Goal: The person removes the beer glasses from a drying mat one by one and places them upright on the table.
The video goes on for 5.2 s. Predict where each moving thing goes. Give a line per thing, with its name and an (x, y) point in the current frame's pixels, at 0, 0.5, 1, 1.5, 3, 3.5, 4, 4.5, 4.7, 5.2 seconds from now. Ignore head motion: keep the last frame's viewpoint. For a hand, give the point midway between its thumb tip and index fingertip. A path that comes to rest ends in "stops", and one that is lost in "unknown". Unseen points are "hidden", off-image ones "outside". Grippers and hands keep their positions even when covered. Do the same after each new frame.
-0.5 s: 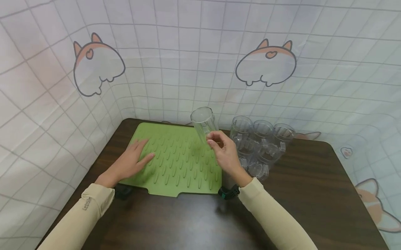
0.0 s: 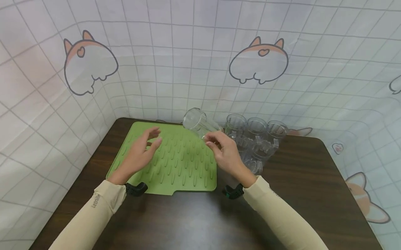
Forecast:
clear beer mug with handle: (203, 125) (207, 132) (209, 138) (210, 141) (208, 134) (208, 134) (208, 135) (207, 135) (207, 135) (219, 128)
left hand: (162, 133) (178, 132) (189, 134) (195, 140) (191, 136) (191, 136) (191, 136) (189, 136) (189, 134) (183, 132)
right hand: (205, 140) (207, 149) (208, 158) (210, 161) (227, 145) (223, 146) (223, 147) (222, 148) (223, 147) (234, 142)

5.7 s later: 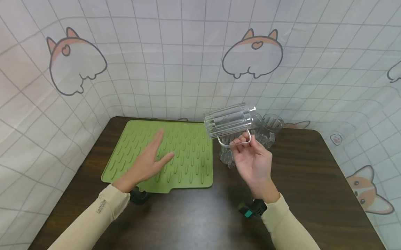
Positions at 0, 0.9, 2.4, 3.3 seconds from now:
clear beer mug with handle: (230, 121) (265, 122) (290, 150) (277, 156)
left hand: (169, 140) (144, 158) (135, 166) (135, 165)
right hand: (248, 135) (284, 137) (293, 160) (278, 166)

